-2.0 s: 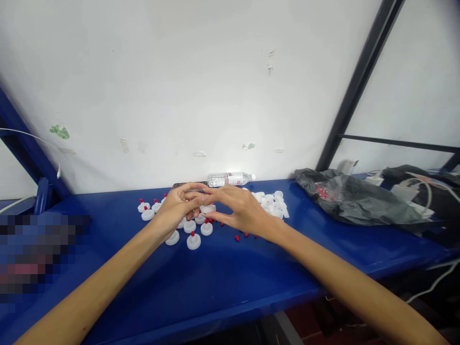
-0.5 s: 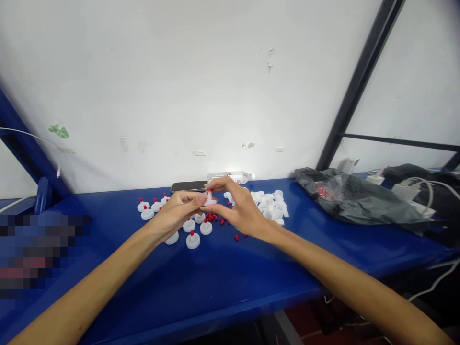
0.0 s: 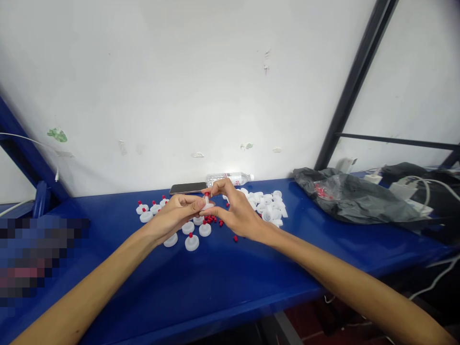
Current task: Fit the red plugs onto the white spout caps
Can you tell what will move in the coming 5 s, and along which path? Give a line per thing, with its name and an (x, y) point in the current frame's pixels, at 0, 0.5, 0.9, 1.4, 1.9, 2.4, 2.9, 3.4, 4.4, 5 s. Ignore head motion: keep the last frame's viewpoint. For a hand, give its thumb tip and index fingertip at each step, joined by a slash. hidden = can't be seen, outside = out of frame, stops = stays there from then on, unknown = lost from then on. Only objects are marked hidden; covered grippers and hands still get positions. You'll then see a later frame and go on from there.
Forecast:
white spout cap: (207, 204) (207, 207) (206, 203) (201, 200) (199, 208) (199, 212) (202, 206) (209, 201) (205, 205) (205, 205)
left hand: (208, 201)/(198, 218) (208, 204)/(195, 220) (207, 198)/(210, 202) (207, 196)/(210, 196) (203, 191)/(208, 209) (197, 194)/(200, 219) (204, 198)/(203, 211) (202, 198)/(206, 198) (196, 202)/(199, 206) (211, 196)/(212, 199)
right hand: (207, 208)/(212, 195) (211, 211)/(219, 203) (208, 205)/(208, 199) (212, 195)/(209, 193) (209, 206)/(217, 215) (205, 212)/(213, 222) (208, 200)/(225, 214) (216, 195)/(224, 206) (219, 203)/(216, 201) (223, 198)/(219, 199)

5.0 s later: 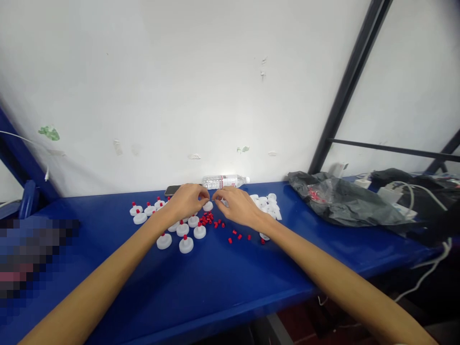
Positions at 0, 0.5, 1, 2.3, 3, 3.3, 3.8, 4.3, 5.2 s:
white spout cap: hidden hidden (231, 199) (225, 199) (213, 203) (212, 203) (209, 207) (208, 200) (208, 198)
left hand: (206, 198)/(208, 201) (197, 198)/(201, 199) (205, 211)/(204, 216) (204, 206)/(205, 208) (208, 202)/(206, 203) (207, 199)/(205, 200) (206, 203)/(205, 187) (203, 197)/(203, 191) (199, 199)/(193, 214)
right hand: (219, 200)/(215, 201) (228, 199)/(223, 199) (230, 207)/(231, 205) (223, 195)/(225, 198) (204, 207)/(210, 200) (203, 209)/(207, 199) (201, 220)/(197, 198) (201, 211)/(204, 190) (205, 207)/(205, 193)

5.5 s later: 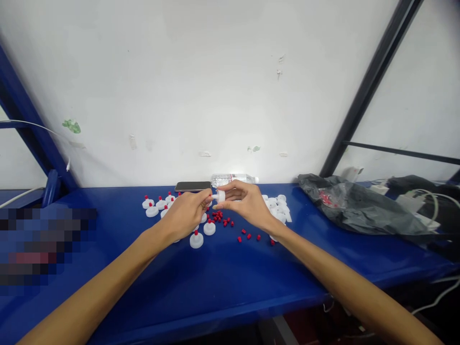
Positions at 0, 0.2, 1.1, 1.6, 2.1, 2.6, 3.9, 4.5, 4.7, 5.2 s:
white spout cap: (220, 196) (219, 196) (218, 195) hidden hidden hidden (156, 221) stops
white spout cap: hidden hidden hidden hidden hidden hidden (240, 199) (239, 199) (239, 199) (231, 191)
small red plug: (211, 197) (211, 198) hidden hidden hidden hidden (155, 214) stops
left hand: (208, 200)/(202, 209) (205, 201)/(202, 209) (212, 193)/(202, 207) (179, 185)/(168, 198) (157, 204)/(149, 207) (161, 203)/(151, 208) (229, 221)/(229, 220) (225, 223)/(224, 226) (223, 222)/(225, 225) (218, 208)/(223, 207)
right hand: (216, 207)/(218, 192) (216, 206)/(217, 193) (216, 203)/(215, 193) (221, 192)/(215, 192) (219, 199)/(213, 201) (226, 193)/(221, 194) (240, 201)/(237, 196) (240, 201)/(236, 197) (241, 203)/(237, 199) (231, 192)/(229, 187)

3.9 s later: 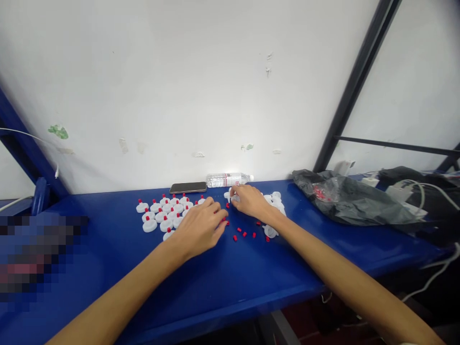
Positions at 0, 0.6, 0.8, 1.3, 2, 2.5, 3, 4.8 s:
white spout cap: (235, 198) (234, 198) (235, 198) (226, 191) (215, 195) (214, 193) (214, 196) (136, 218)
left hand: (224, 220)/(224, 220) (220, 222)/(220, 226) (218, 222)/(221, 225) (212, 209)/(218, 207) (210, 202)/(212, 199) (207, 199)/(211, 193) (201, 199)/(205, 201) (141, 199)/(135, 204)
right hand: (236, 200)/(232, 195) (235, 200)/(231, 197) (236, 202)/(232, 198) (225, 191)/(223, 187) (217, 194)/(211, 192) (214, 197)/(210, 189) (213, 203)/(207, 192) (231, 197)/(221, 194)

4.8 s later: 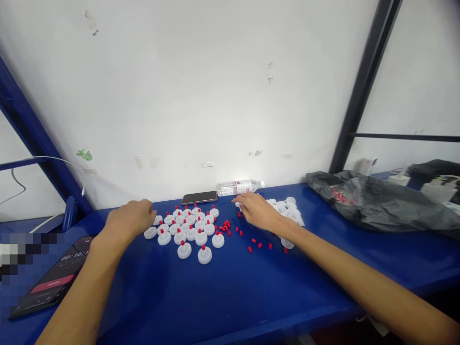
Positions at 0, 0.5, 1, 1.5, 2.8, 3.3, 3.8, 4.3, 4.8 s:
white spout cap: hidden hidden (242, 207) (244, 200) (227, 209) (227, 214) (227, 216) (227, 218) hidden
left hand: (156, 211)/(150, 217) (236, 232)/(239, 232) (216, 233)/(229, 229) (218, 230)/(218, 233) (217, 209)/(220, 207) (205, 216)/(218, 217) (205, 219)/(218, 219) (220, 211)/(222, 218) (214, 237)/(211, 245)
right hand: (243, 205)/(233, 202) (246, 209)/(234, 204) (250, 208)/(237, 206) (247, 200)/(238, 197) (226, 217)/(228, 206) (224, 222)/(228, 213) (226, 227)/(228, 216) (235, 202)/(235, 206) (256, 222)/(255, 212)

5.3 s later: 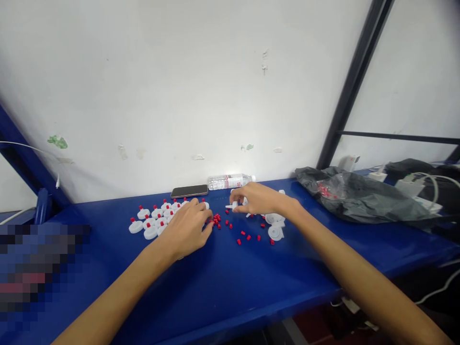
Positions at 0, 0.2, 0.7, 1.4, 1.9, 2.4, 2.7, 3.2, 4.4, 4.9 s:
white spout cap: (234, 206) (232, 207) (226, 207) (220, 202) (218, 205) (216, 207) (215, 207) (213, 208) (123, 201) hidden
left hand: (210, 221)/(211, 223) (213, 226)/(212, 227) (212, 211)/(216, 208) (212, 208)/(210, 215) (206, 214)/(205, 224) (205, 214)/(205, 224) (204, 213)/(204, 223) (199, 215)/(202, 223) (123, 193)/(122, 195) unknown
right hand: (235, 211)/(232, 206) (232, 212)/(230, 207) (228, 217)/(218, 205) (223, 211)/(217, 197) (220, 216)/(210, 201) (217, 216)/(210, 203) (216, 215)/(210, 201) (214, 216)/(210, 204) (219, 190)/(213, 186) (231, 186)/(227, 179)

